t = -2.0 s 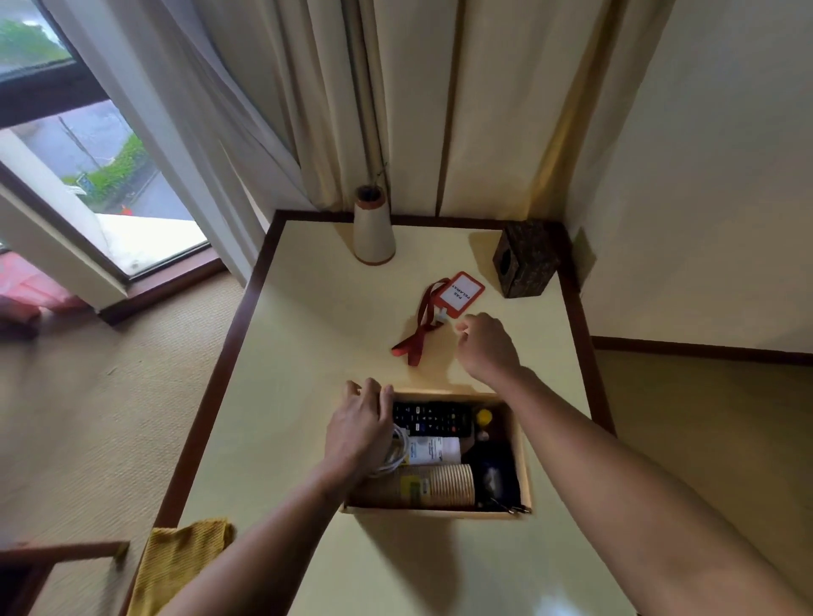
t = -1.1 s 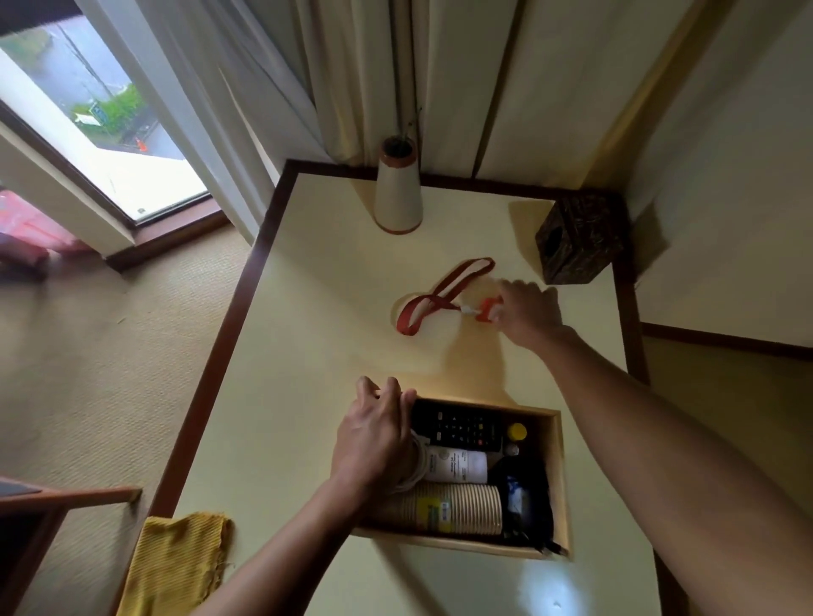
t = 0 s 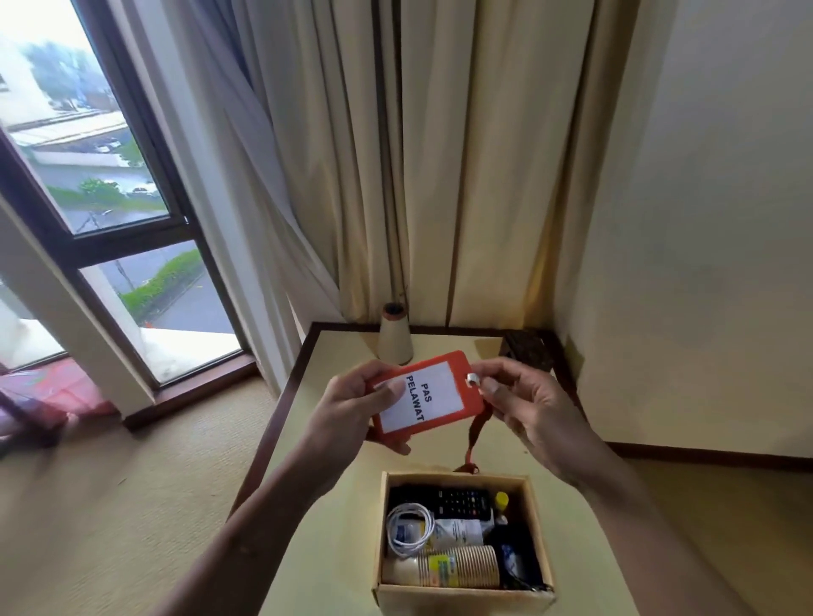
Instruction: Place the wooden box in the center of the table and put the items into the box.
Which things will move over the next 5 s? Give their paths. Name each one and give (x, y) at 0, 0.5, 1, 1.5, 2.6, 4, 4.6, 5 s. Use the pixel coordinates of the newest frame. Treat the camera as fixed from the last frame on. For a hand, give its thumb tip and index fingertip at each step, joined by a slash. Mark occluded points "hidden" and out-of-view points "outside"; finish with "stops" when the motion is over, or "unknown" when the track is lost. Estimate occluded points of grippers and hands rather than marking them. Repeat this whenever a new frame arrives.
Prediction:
red visitor badge with lanyard: (427, 395) (429, 337) (446, 441) (436, 407) (493, 431) hidden hidden (437, 416)
left hand: (402, 385)/(409, 383) (397, 329)/(406, 328) (426, 398)/(442, 400) (418, 382)/(428, 380) (459, 471)/(474, 443) (407, 510)/(393, 472) (404, 509)/(392, 470) (395, 523)/(397, 503)
right hand: (483, 379)/(463, 373) (452, 381)/(438, 393) (480, 383)/(475, 386) (453, 436)/(452, 439) (508, 413)/(499, 413) (514, 488)/(516, 489) (520, 495)/(526, 487) (528, 512)/(534, 496)

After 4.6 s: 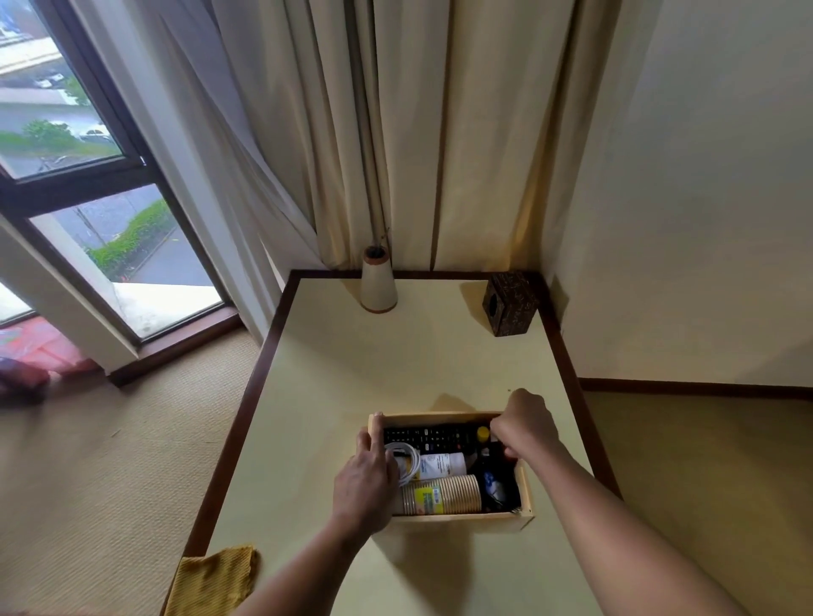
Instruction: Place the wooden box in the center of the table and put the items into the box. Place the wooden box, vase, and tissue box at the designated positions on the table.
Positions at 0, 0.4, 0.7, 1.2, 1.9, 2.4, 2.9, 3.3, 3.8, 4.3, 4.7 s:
open wooden box: (447, 471) (446, 467) (452, 461) (353, 355) (324, 325) (326, 329) (323, 327) (328, 302) (332, 286) stops
white vase with brown rim: (377, 281) (377, 281) (377, 281) (377, 281) (371, 268) (401, 280) (408, 282) stops
left hand: (390, 448)/(377, 412) (381, 461)/(383, 442) (379, 458)/(389, 448) (304, 361)/(312, 353) (277, 322)/(281, 314) (277, 323)/(281, 317) (272, 333)/(274, 322) (278, 301)/(286, 295) (284, 278)/(289, 276) (383, 358)/(375, 338) (398, 366)/(387, 341)
right hand: (502, 431)/(509, 423) (509, 445)/(515, 431) (507, 446)/(511, 426) (411, 344)/(420, 337) (352, 263)/(385, 255) (386, 274)/(409, 258) (379, 319)/(396, 315) (382, 302)/(386, 294) (376, 281)/(376, 276) (401, 307)/(429, 284) (406, 302)/(427, 274)

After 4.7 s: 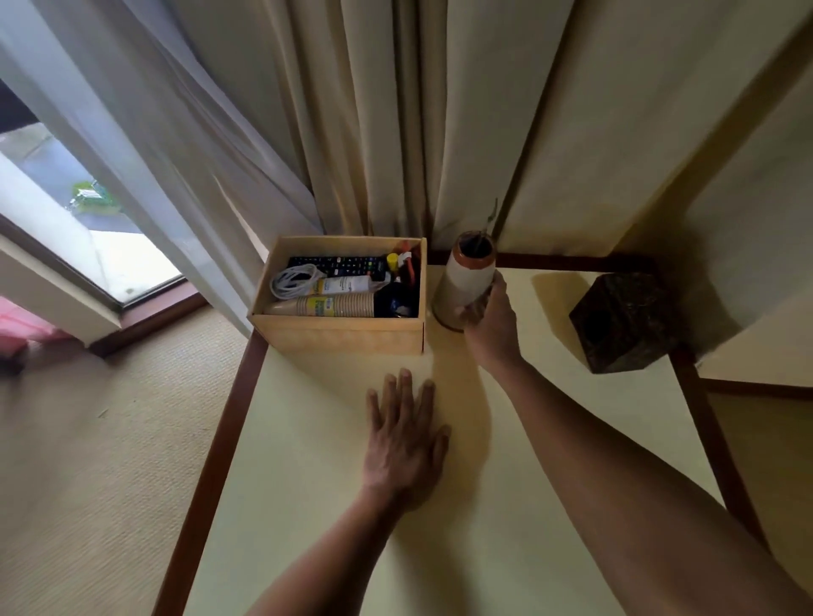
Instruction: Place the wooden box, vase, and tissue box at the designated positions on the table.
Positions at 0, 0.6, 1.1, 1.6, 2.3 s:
dark patterned tissue box: (622, 323) (622, 323) (603, 318) (540, 305) (522, 297)
right hand: (456, 313)/(491, 269) (534, 315)/(550, 281) (592, 320)/(637, 289) (560, 298)/(577, 296) (526, 302)/(560, 280)

